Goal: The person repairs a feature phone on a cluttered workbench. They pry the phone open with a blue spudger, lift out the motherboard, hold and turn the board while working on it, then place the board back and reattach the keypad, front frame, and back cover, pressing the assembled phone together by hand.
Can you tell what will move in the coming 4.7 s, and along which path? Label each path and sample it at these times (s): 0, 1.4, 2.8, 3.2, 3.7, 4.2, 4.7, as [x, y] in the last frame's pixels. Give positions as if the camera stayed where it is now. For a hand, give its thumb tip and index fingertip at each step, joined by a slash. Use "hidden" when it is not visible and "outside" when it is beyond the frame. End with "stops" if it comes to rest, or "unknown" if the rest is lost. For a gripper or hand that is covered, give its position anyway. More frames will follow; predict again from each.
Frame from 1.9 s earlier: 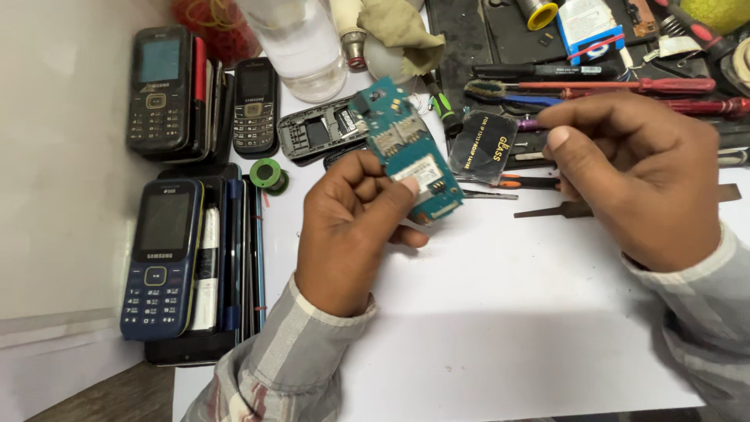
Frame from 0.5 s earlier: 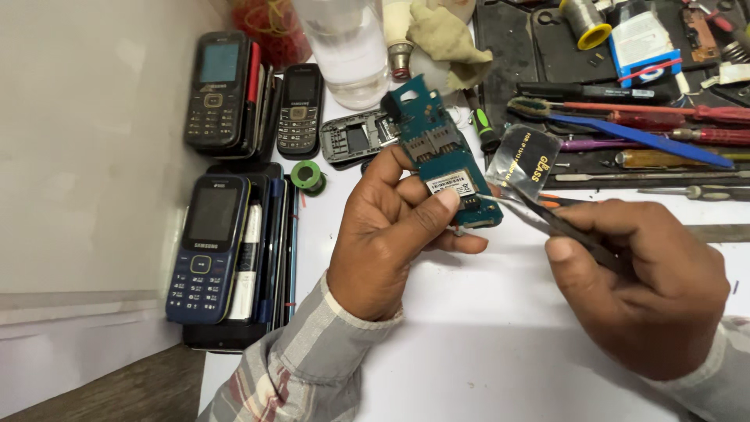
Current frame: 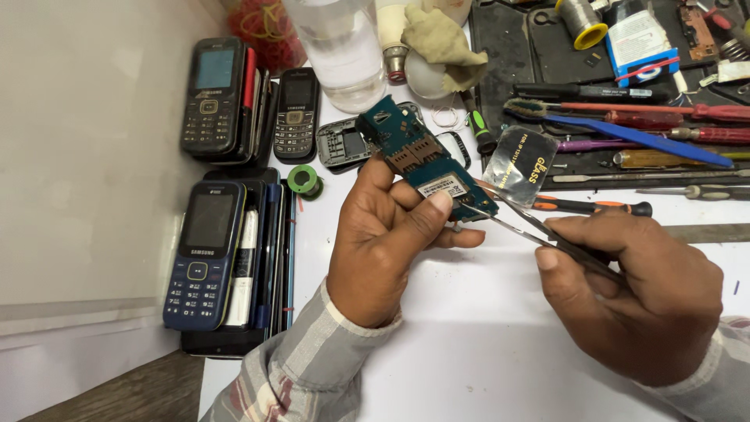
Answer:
teal phone motherboard: [427, 162] [435, 162] [453, 164] [456, 166] [462, 167] [465, 170] [454, 168]
black metal tweezers: [551, 238] [554, 237] [534, 207] [535, 208] [541, 207] [543, 209] [550, 193]
left hand: [441, 200]/[437, 161] [451, 200]/[447, 163] [456, 207]/[458, 151] [457, 209]/[462, 154] [472, 228]/[467, 160] [475, 242]/[471, 166] [462, 216]/[462, 163]
right hand: [547, 251]/[569, 228] [544, 247]/[564, 225] [560, 225]/[551, 213] [561, 226]/[555, 221] [568, 220]/[557, 217] [574, 220]/[555, 219] [579, 208]/[568, 201]

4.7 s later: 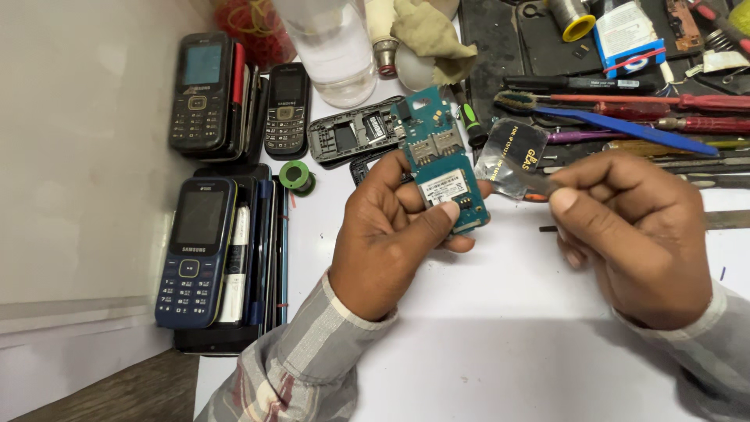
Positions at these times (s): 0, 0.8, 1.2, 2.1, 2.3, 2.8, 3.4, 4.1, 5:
teal phone motherboard: [441, 159] [488, 199] [492, 205] [511, 197] [513, 196] [523, 200] [524, 199] [528, 203] [492, 189]
left hand: [450, 208]/[449, 155] [488, 247]/[495, 197] [491, 268]/[501, 196] [489, 227]/[504, 176] [491, 227]/[503, 171] [499, 238]/[514, 173] [504, 241]/[518, 178] [506, 246]/[519, 183] [501, 235]/[486, 193]
right hand: [565, 197]/[554, 190] [518, 241]/[511, 197] [514, 249]/[513, 210] [525, 258]/[529, 204] [513, 266]/[524, 205] [523, 267]/[536, 211] [526, 264]/[537, 210] [530, 273]/[539, 222] [514, 256]/[513, 204]

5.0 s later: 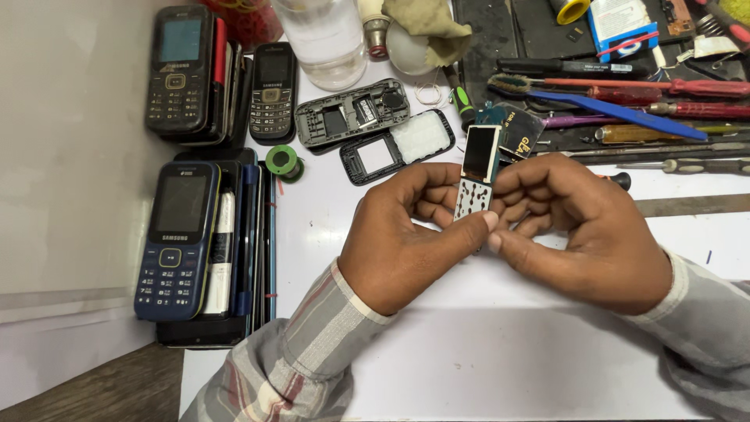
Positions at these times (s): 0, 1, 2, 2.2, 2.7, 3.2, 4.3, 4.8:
teal phone motherboard: [478, 178] [490, 177] [495, 189] [496, 190] [494, 189] [498, 188] stops
left hand: [487, 224]/[472, 182] [486, 249]/[481, 189] [486, 251]/[490, 181] [486, 254]/[494, 182] [487, 250]/[491, 185] [482, 250]/[505, 197] [485, 248]/[508, 187] [487, 250]/[508, 189]
right hand: [500, 246]/[499, 193] [510, 226]/[499, 197] [518, 225]/[512, 180] [519, 225]/[514, 182] [510, 251]/[504, 198] [513, 256]/[519, 202] stops

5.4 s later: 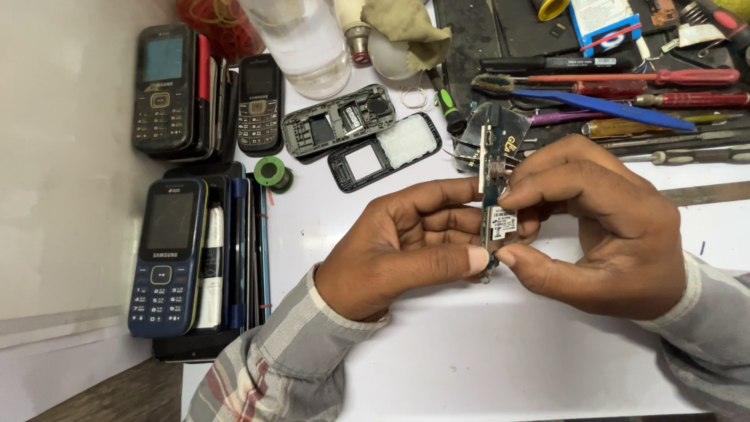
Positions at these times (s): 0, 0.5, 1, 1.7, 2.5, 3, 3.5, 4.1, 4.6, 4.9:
teal phone motherboard: [493, 191] [489, 190] [484, 188] [489, 188] [480, 190] [471, 197] [471, 197] [481, 175] [506, 192] [511, 197]
left hand: [473, 256]/[499, 191] [471, 255]/[502, 207] [462, 227]/[499, 212] [467, 230]/[490, 196] [463, 222]/[496, 210] [453, 225]/[481, 224] [453, 221]/[480, 222] [450, 216]/[479, 189] [454, 223]/[478, 186] [457, 227]/[482, 190]
right hand: [510, 262]/[508, 205] [507, 256]/[499, 205] [500, 251]/[493, 202] [509, 250]/[501, 203] [497, 251]/[489, 210] [493, 248]/[478, 207] [495, 238]/[476, 204] [514, 210]/[507, 205] [505, 239]/[503, 212] [503, 241]/[503, 208]

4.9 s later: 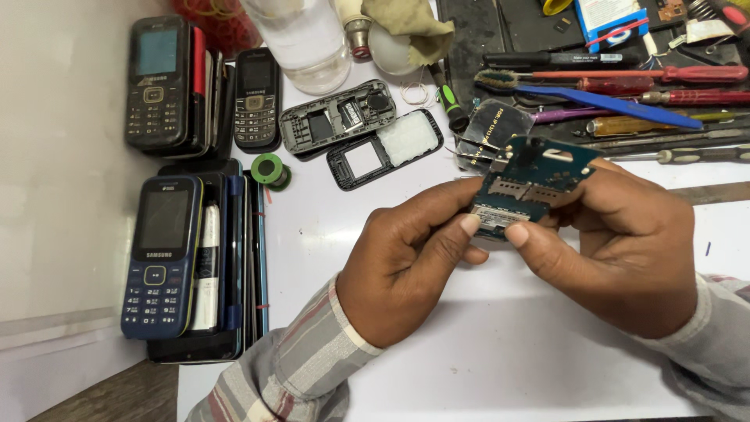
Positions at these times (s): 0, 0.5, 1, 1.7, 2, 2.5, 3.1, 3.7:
teal phone motherboard: [527, 191] [530, 189] [533, 162] [514, 176] [517, 176] [513, 193] [517, 177] [507, 179]
left hand: [469, 223]/[495, 183] [472, 222]/[495, 182] [470, 221]/[476, 217] [482, 237]/[484, 235] [483, 235]/[480, 225] [469, 218]/[469, 212] [469, 220]/[471, 211] [469, 237]/[469, 230]
right hand: [518, 239]/[518, 204] [523, 235]/[519, 212] [523, 219]/[511, 207] [515, 225]/[512, 233] [517, 227]/[513, 230] [506, 242]/[501, 230] [521, 218]/[518, 234] [518, 211]/[498, 227]

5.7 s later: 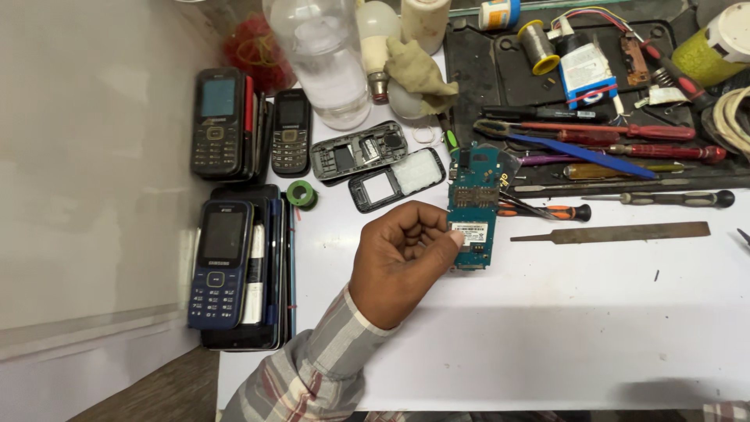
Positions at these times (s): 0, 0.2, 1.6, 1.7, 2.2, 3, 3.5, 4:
teal phone motherboard: [473, 207] [473, 209] [480, 225] [479, 237] [436, 246] [442, 250] [383, 223] [344, 214]
left hand: [459, 239]/[458, 236] [458, 242]/[458, 236] [463, 257]/[466, 241] [459, 263]/[471, 234] [448, 290]/[464, 224] [462, 299]/[467, 223] [368, 250]/[402, 200] [328, 236]/[360, 192]

